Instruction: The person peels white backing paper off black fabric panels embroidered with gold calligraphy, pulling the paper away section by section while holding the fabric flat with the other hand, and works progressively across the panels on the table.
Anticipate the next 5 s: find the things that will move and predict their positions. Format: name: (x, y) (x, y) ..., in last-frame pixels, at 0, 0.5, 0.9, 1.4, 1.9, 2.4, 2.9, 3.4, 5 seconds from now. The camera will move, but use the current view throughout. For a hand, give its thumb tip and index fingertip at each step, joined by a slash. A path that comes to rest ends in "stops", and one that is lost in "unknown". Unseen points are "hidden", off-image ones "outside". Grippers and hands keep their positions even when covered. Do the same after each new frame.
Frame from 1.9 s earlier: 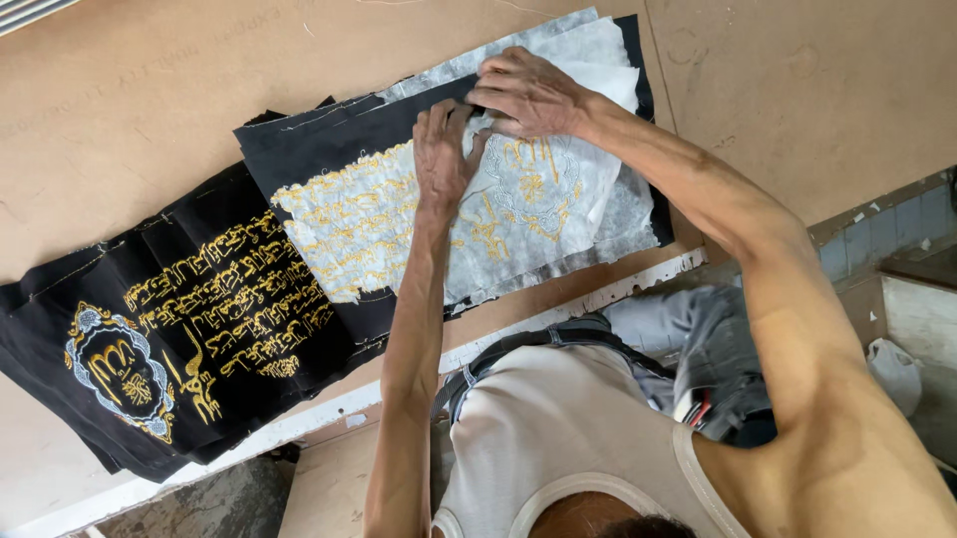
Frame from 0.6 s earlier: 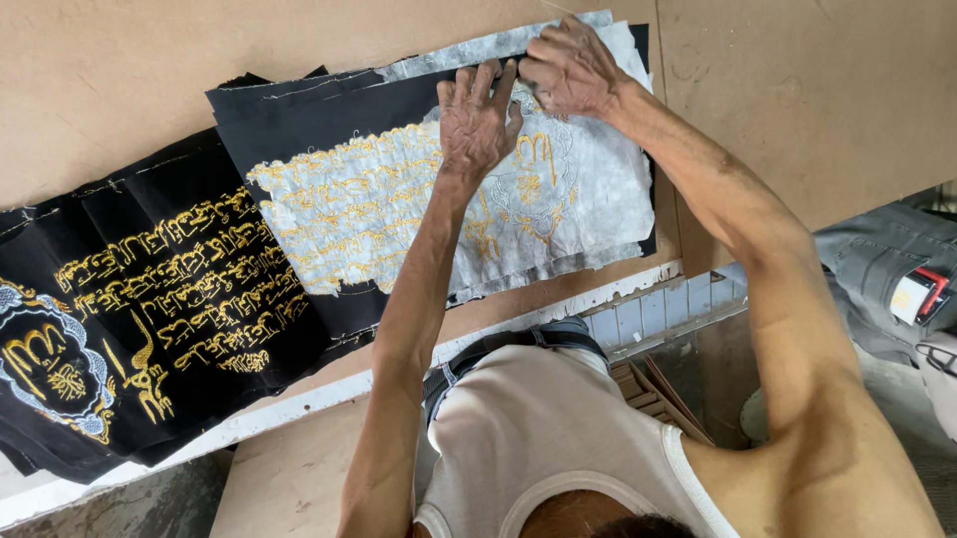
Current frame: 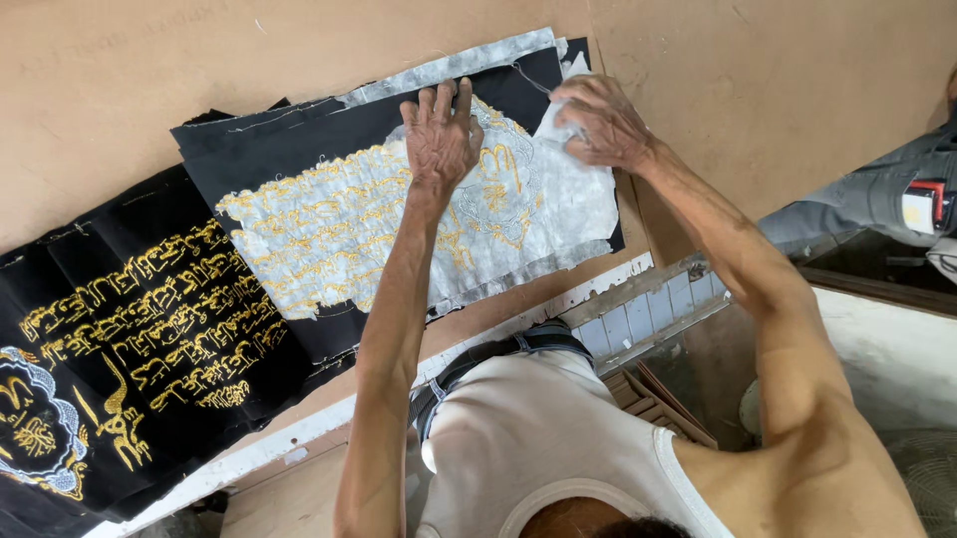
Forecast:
black fabric panel with gold calligraphy: (396, 197) (379, 198) (387, 182) (361, 180) (369, 196) (386, 206) stops
white backing paper: (576, 157) (597, 194) (533, 223) (507, 224) (585, 387) (618, 216) (381, 154) (498, 121) (419, 171)
left hand: (472, 123)/(466, 85) (497, 123)/(505, 71) (502, 128)/(483, 66) (509, 126)/(489, 63) (516, 113)/(506, 72) (567, 272)/(565, 208) (392, 141)/(385, 138) (495, 127)/(486, 97) (400, 169)/(398, 153)
right hand: (568, 139)/(562, 127) (537, 166)/(548, 165) (526, 204)/(543, 160) (516, 192)/(506, 164) (578, 353)/(572, 342) (593, 211)/(589, 198) (452, 220)/(455, 172) (522, 171)/(542, 140) (463, 256)/(464, 225)

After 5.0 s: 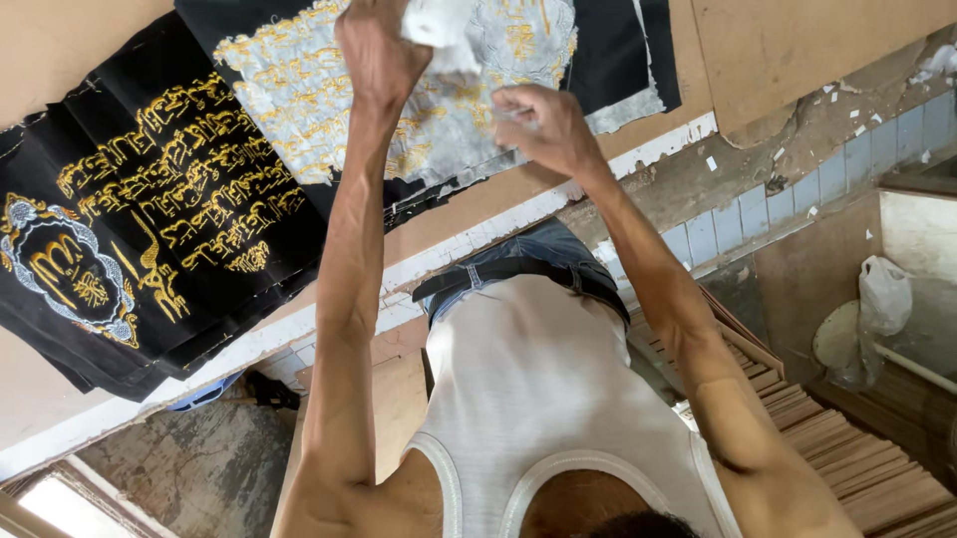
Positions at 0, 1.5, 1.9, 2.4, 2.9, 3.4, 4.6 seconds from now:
black fabric panel with gold calligraphy: (401, 67) (422, 73) (410, 70) (415, 62) (415, 64) (410, 70) (403, 79)
white backing paper: (437, 27) (435, 130) (421, 129) (439, 128) (428, 127) (421, 126) (476, 125)
left hand: (416, 26)/(410, 3) (427, 145)/(392, 109) (429, 142)/(386, 113) (415, 147)/(397, 107) (409, 148)/(387, 108) (410, 153)/(389, 108) (452, 136)/(456, 91)
right hand: (488, 126)/(490, 93) (469, 108)/(469, 117) (450, 168)/(450, 144) (483, 88)/(490, 84) (466, 109)/(481, 107) (517, 108)/(518, 76) (503, 155)/(514, 116)

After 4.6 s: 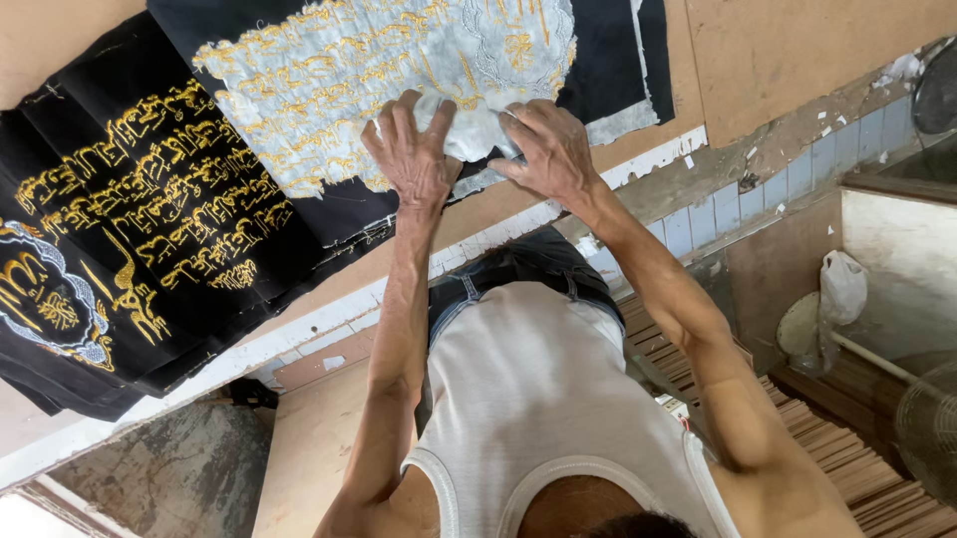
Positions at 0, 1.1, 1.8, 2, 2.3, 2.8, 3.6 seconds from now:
white backing paper: (468, 131) (474, 140) (556, 209) (587, 217) (605, 228) (652, 236) hidden
left hand: (442, 141)/(448, 96) (448, 154)/(456, 97) (558, 197)/(559, 164) (573, 206)/(582, 180) (608, 238)/(630, 192) (602, 163)/(606, 129) (594, 113)/(595, 87)
right hand: (496, 163)/(508, 124) (521, 93)/(529, 84) (532, 189)/(529, 152) (595, 190)/(551, 171) (610, 208)/(602, 191) (636, 223)/(632, 222) (668, 148)/(672, 135)

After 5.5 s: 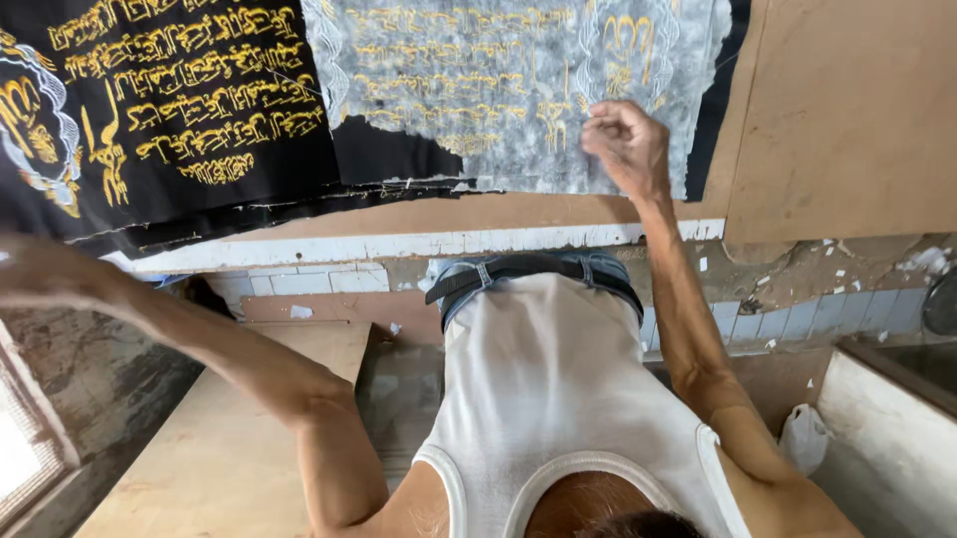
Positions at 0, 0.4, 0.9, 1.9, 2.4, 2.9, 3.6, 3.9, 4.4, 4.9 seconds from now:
black fabric panel with gold calligraphy: (505, 78) (511, 56) (520, 74) (505, 86) (493, 89) (485, 100) (481, 96) stops
grey-white backing paper: (688, 37) (688, 37) outside outside (671, 12) (687, 18) (690, 58) (687, 75) (695, 72) (710, 58)
right hand: (589, 132)/(594, 110) outside outside outside (692, 40)/(667, 32) (637, 18)/(639, 13) (639, 44)/(674, 8) (650, 64)/(678, 64) (675, 29)/(687, 1) (654, 0)/outside

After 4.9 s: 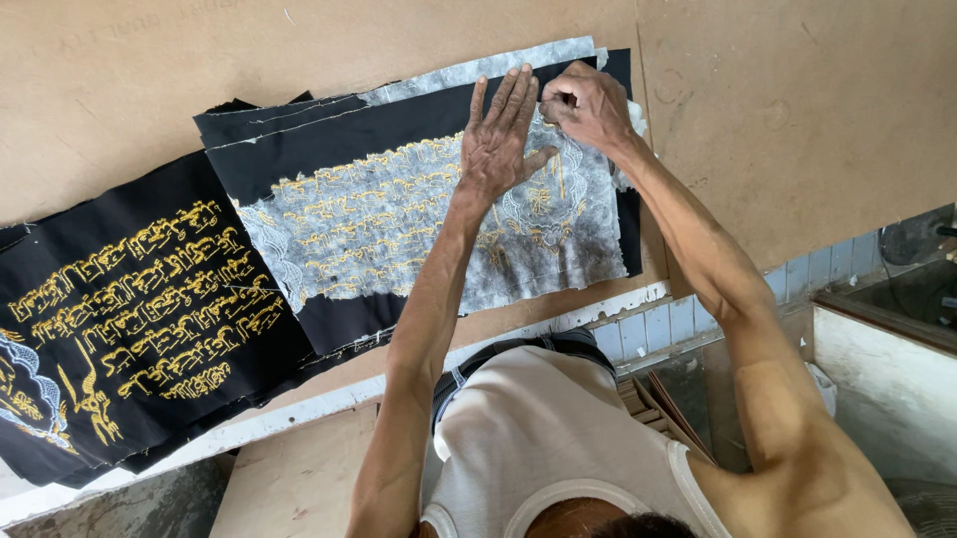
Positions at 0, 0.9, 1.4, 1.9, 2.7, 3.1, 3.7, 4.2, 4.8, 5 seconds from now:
black fabric panel with gold calligraphy: (422, 209) (414, 209) (400, 206) (403, 203) (400, 200) (405, 201) (414, 197) (407, 197) stops
grey-white backing paper: (616, 127) (611, 155) (616, 239) (562, 201) (557, 236) (561, 234) (525, 160) (516, 174) stops
left hand: (562, 153)/(534, 79) (575, 128)/(590, 93) (575, 126)/(592, 94) (576, 124)/(590, 89) (576, 128)/(587, 90) (573, 206)/(573, 153) (542, 124)/(529, 116) (572, 124)/(538, 109) (581, 125)/(541, 102) (585, 140)/(541, 104)
right hand: (552, 101)/(547, 99) (605, 137)/(605, 115) (614, 201)/(608, 198) (595, 179)/(596, 163) (603, 229)/(593, 209) (605, 210)/(599, 191) (575, 145)/(578, 122) (590, 201)/(587, 210) (597, 198)/(599, 210) (599, 201)/(606, 205)

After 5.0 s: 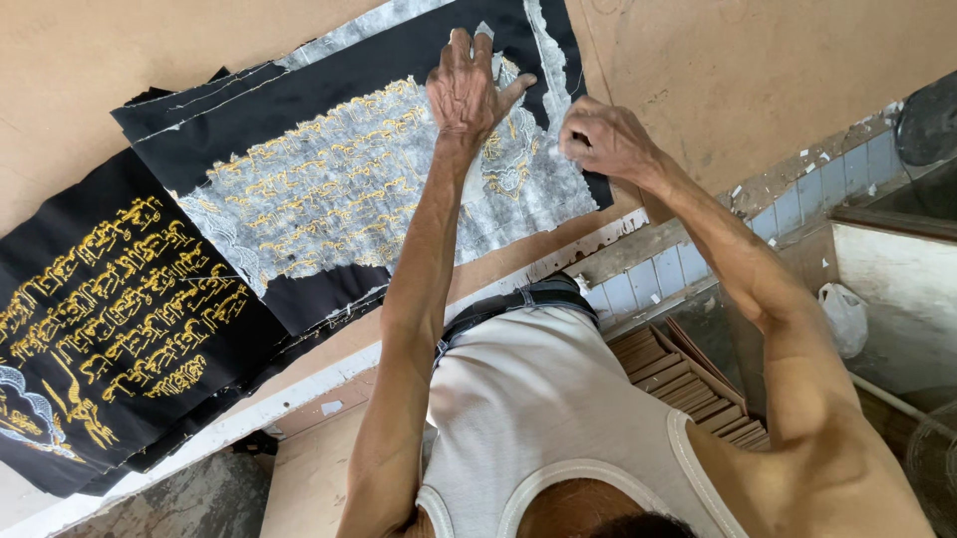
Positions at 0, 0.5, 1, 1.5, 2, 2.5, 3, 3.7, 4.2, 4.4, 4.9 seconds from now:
black fabric panel with gold calligraphy: (362, 167) (358, 173) (356, 166) (354, 161) (344, 156) stops
grey-white backing paper: (476, 127) (480, 125) (477, 123) (467, 125) (466, 122) (458, 125) (455, 131) (454, 166) (454, 169) (456, 173) (461, 172)
small backing paper scraps: hidden hidden (580, 166) (554, 130) (595, 214) (572, 182) (596, 226) (561, 176) (625, 204) (615, 220) (557, 161)
left hand: (537, 75)/(484, 45) (543, 74)/(484, 44) (539, 69)/(487, 34) (546, 95)/(504, 69) (543, 88)/(498, 66) (539, 84)/(496, 64) (531, 76)/(496, 74) (543, 143)/(523, 135) (543, 141)/(525, 138) (536, 155)/(531, 148) (549, 204)/(529, 182)
right hand: (566, 140)/(574, 143) (563, 102)/(566, 110) (572, 150)/(576, 144) (546, 133)/(553, 129) (585, 202)/(589, 202) (565, 157)/(558, 155) (594, 232)/(582, 216) (551, 191)/(555, 167) (610, 208)/(607, 202) (621, 208)/(609, 198) (554, 151)/(543, 144)

